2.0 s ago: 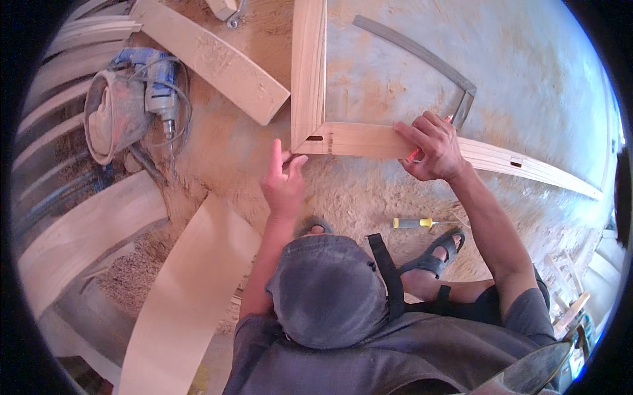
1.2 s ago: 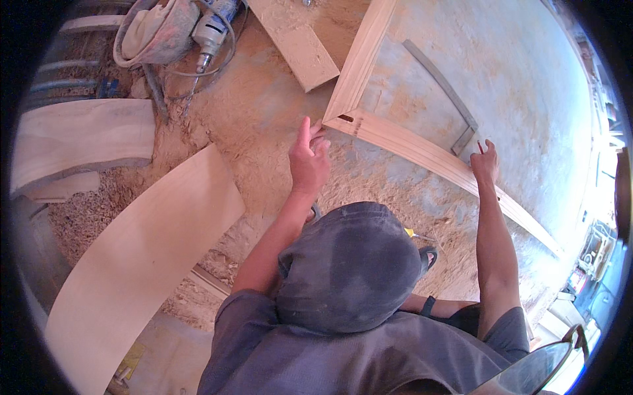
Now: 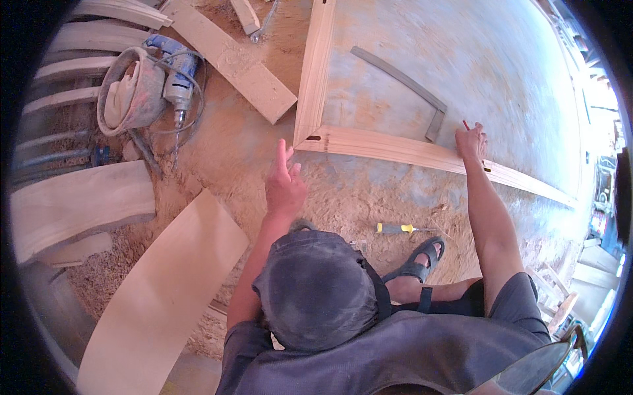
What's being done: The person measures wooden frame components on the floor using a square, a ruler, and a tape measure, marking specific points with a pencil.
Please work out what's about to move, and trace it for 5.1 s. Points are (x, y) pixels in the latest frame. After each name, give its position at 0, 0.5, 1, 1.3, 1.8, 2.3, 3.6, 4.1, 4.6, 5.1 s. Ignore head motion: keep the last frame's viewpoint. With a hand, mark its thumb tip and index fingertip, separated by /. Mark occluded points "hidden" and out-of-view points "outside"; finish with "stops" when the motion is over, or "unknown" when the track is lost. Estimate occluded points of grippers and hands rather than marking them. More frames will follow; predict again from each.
metal try square: (405, 78) (405, 78) (403, 80) (402, 78) (348, 133) (329, 153) (327, 151) (328, 151) (327, 150) (322, 156)
red pencil: (467, 126) (452, 122) (440, 116) (431, 113) (399, 168) (375, 187) (378, 189) (378, 187) (381, 186) (368, 138)
left hand: (296, 168)/(279, 141) (292, 169)/(276, 147) (289, 150)/(282, 146) (294, 141)/(290, 140) (290, 153)/(282, 143) (280, 150)/(279, 146) stops
right hand: (464, 134)/(479, 125) (447, 124)/(463, 114) (435, 123)/(451, 112) (432, 122)/(450, 108) (395, 173)/(403, 142) (371, 189)/(382, 151) (375, 191)/(382, 153) (374, 189)/(383, 149) (375, 187)/(385, 150) (373, 123)/(362, 133)

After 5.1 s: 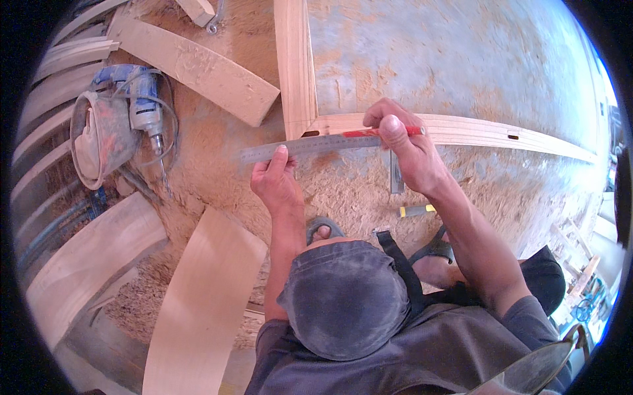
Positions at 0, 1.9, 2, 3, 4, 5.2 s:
red pencil: (379, 131) (329, 136) (329, 135) (406, 132) stops
right hand: (383, 115)/(370, 122) (331, 148)/(319, 136) (330, 148)/(318, 136) (387, 154)/(400, 133) (387, 148)/(401, 127) (388, 149)/(403, 129)

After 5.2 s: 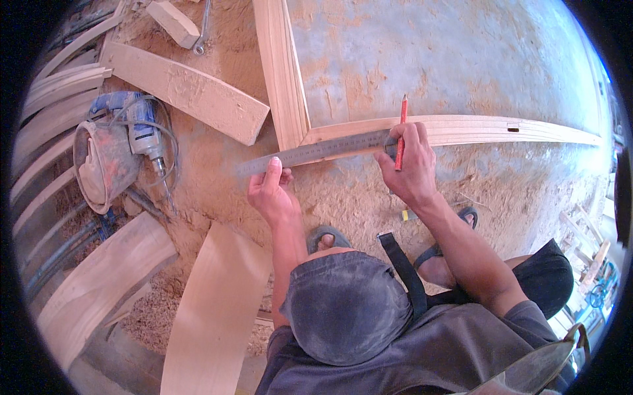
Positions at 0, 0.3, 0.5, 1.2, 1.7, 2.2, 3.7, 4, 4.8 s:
metal try square: (320, 150) (321, 150) (321, 150) (322, 150) (311, 155) (307, 156) (311, 152) (317, 190) (444, 305)
red pencil: (402, 133) (401, 134) (401, 133) (402, 131) (332, 145) (328, 148) (340, 154) (491, 182) (535, 222)
left hand: (274, 160)/(273, 162) (273, 160)/(272, 163) (273, 161)/(273, 164) (274, 160)/(274, 162) (274, 161)/(273, 162) (274, 161)/(276, 164) (275, 159)/(274, 162) (260, 211)/(257, 210) outside
right hand: (383, 155)/(397, 134) (385, 157)/(396, 133) (385, 157)/(396, 133) (386, 151)/(395, 132) (329, 158)/(318, 146) (323, 158)/(330, 151) (340, 161)/(335, 154) (502, 213)/(496, 189) (534, 267)/(541, 241)

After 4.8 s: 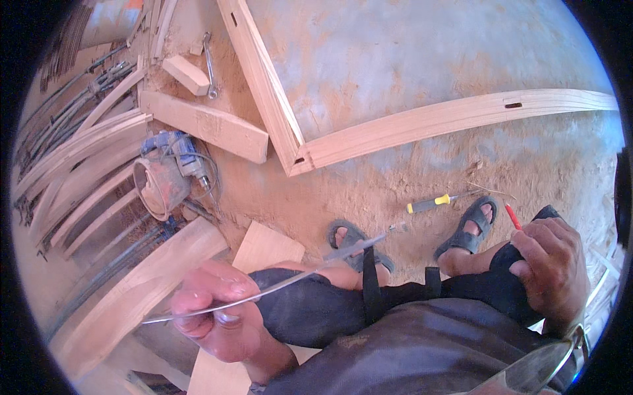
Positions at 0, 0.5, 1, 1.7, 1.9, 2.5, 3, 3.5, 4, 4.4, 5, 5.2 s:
metal try square: (297, 277) (345, 272) hidden hidden hidden hidden hidden hidden hidden hidden hidden hidden
red pencil: (514, 218) (517, 255) hidden hidden hidden hidden hidden hidden hidden hidden hidden hidden
left hand: (232, 310)/(203, 287) (308, 277)/(298, 275) unknown
right hand: (510, 273)/(523, 242) (509, 290)/(508, 273) (534, 306)/(518, 310) unknown

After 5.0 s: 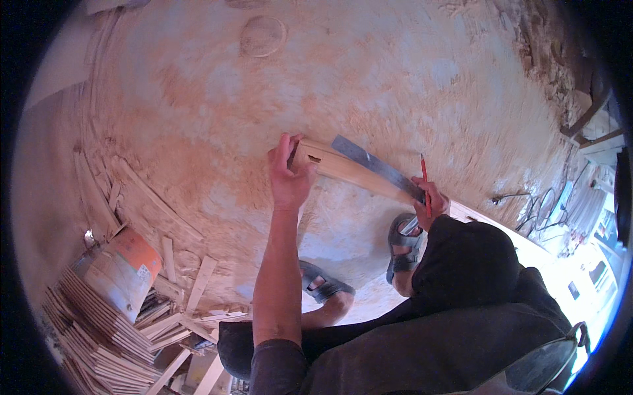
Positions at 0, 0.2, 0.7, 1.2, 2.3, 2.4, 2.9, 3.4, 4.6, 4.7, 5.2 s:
metal try square: (384, 169) (406, 148) (424, 109) (441, 106) (331, 166) (329, 165) (327, 167) (327, 167) (335, 166) stops
red pencil: (425, 181) (434, 169) hidden hidden (385, 174) (381, 174) (379, 174) (379, 174) (382, 161) (370, 157) (349, 159)
left hand: (310, 166)/(288, 134) (315, 166)/(284, 134) (315, 164)/(285, 130) (316, 163)/(286, 130) (281, 165)/(277, 148) (281, 158)/(278, 147) (284, 154)/(279, 145) (287, 152)/(281, 145) (293, 153)/(283, 146) stops
right hand: (413, 200)/(420, 186) (419, 181)/(428, 172) (408, 162)/(412, 158) (404, 162)/(409, 153) (377, 192)/(366, 172) (376, 193)/(364, 173) (372, 195)/(361, 176) (371, 195)/(361, 176) (365, 173)/(355, 152) (356, 165)/(342, 152) (338, 159)/(331, 159)

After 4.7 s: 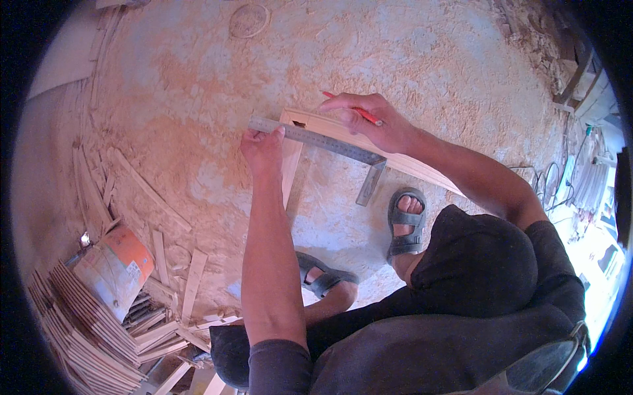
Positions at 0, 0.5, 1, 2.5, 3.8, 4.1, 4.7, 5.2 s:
red pencil: (354, 109) (335, 120) (322, 125) (317, 125) (365, 151) stops
right hand: (340, 117)/(326, 108) (323, 119)/(317, 123) (310, 130)/(305, 127) (305, 129)/(302, 127) (363, 160)/(359, 150) (366, 160)/(360, 149) stops

